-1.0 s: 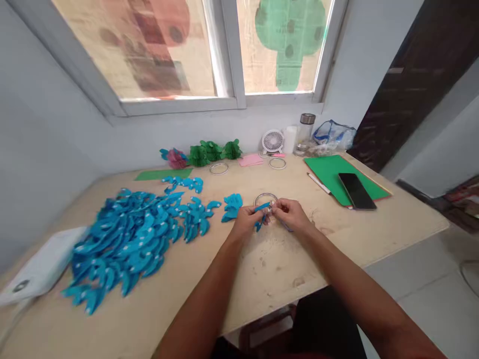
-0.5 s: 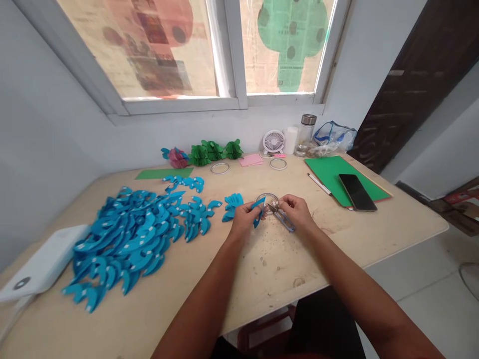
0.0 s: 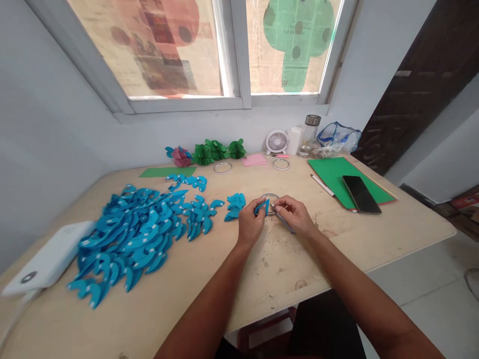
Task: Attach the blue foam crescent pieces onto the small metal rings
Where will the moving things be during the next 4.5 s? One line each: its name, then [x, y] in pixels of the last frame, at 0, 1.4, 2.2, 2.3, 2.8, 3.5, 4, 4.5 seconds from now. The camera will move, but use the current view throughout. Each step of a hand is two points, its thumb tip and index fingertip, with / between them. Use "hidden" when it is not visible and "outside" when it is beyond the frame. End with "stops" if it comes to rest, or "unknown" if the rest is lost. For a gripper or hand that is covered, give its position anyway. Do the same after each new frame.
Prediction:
blue crescent craft piece: [262, 207] [269, 210] [272, 216] [271, 217] stops
left hand: [263, 208]/[267, 199] [268, 212]/[274, 204] [271, 212]/[277, 206] [271, 212]/[277, 206] [272, 213]/[276, 208] [273, 213]/[276, 207] stops

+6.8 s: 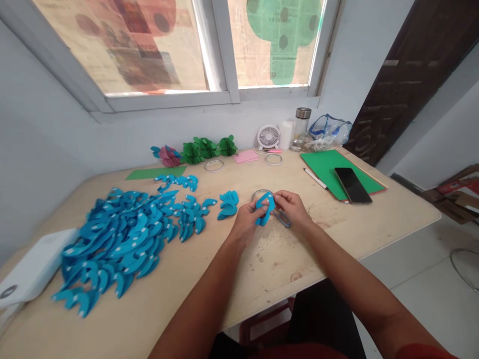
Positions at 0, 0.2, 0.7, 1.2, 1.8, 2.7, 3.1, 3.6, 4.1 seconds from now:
left hand: [271, 208]/[270, 205] [273, 208]/[269, 203] [271, 209]/[270, 203] [268, 206]/[262, 202] [261, 205]/[258, 195] [264, 206]/[261, 195] [260, 202]/[252, 191] [267, 208]/[267, 194] [266, 208]/[264, 190]
right hand: [274, 197]/[272, 202] [273, 201]/[269, 201] [273, 204]/[270, 203] [272, 203]/[273, 204] [274, 203]/[273, 205] [273, 205]/[270, 206] [274, 200]/[273, 201] [269, 203]/[267, 189] [276, 204]/[271, 188]

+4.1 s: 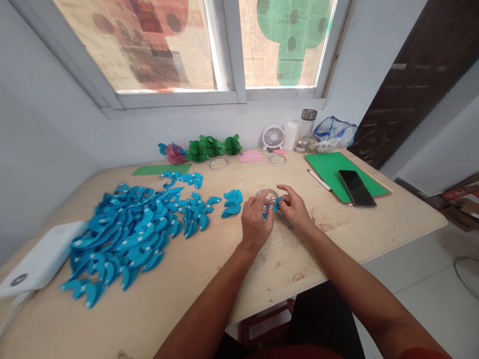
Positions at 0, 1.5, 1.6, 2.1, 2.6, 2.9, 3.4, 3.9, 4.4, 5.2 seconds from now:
blue crescent craft piece: [273, 206] [271, 203] [268, 200] stops
left hand: [271, 207]/[269, 190] [272, 207]/[265, 193] [267, 204]/[260, 192] [263, 203]/[254, 190] stops
right hand: [280, 204]/[275, 189] [277, 201]/[278, 186] [279, 198]/[279, 187] [270, 206]/[269, 206] [270, 207]/[270, 208] [271, 207]/[269, 209] [271, 207]/[269, 209] [270, 207]/[269, 211] [270, 203]/[268, 206] [271, 204]/[268, 206]

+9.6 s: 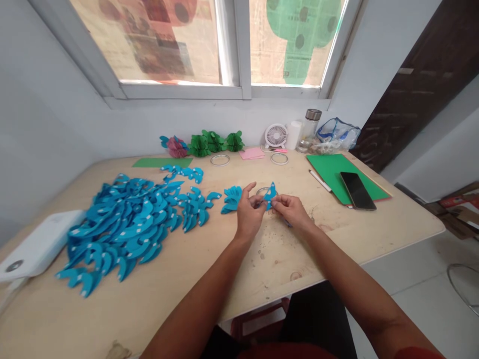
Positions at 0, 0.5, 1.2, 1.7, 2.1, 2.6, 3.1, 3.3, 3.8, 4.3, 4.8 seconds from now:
blue crescent craft piece: [270, 196] [272, 197] [272, 198] [272, 197] [268, 198] [244, 187] hidden hidden hidden hidden hidden
left hand: [267, 203]/[257, 184] [268, 203]/[259, 185] [270, 203]/[260, 186] [268, 198]/[257, 182] [266, 200]/[258, 185] [236, 189]/[229, 174] [194, 202]/[191, 194] [241, 207]/[243, 201] [262, 210]/[263, 209] [261, 212]/[263, 212] [240, 204]/[240, 201]

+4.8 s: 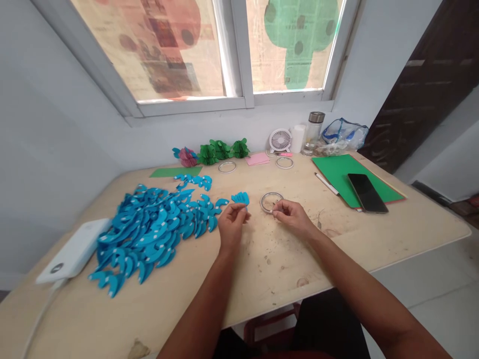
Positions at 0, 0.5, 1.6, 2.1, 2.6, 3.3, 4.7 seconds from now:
blue crescent craft piece: hidden hidden [275, 209] [268, 219] [265, 224] [263, 224] [267, 220]
left hand: [245, 210]/[245, 207] [241, 216]/[242, 212] [274, 222]/[271, 215] [269, 216]/[268, 211] [265, 213]/[265, 216] [265, 216]/[267, 214] [266, 219]/[271, 221]
right hand: [273, 214]/[274, 216] [277, 207]/[276, 207] [280, 204]/[284, 187] [271, 215]/[271, 194] [269, 217]/[268, 197] [269, 214]/[268, 215] [271, 217]/[271, 221]

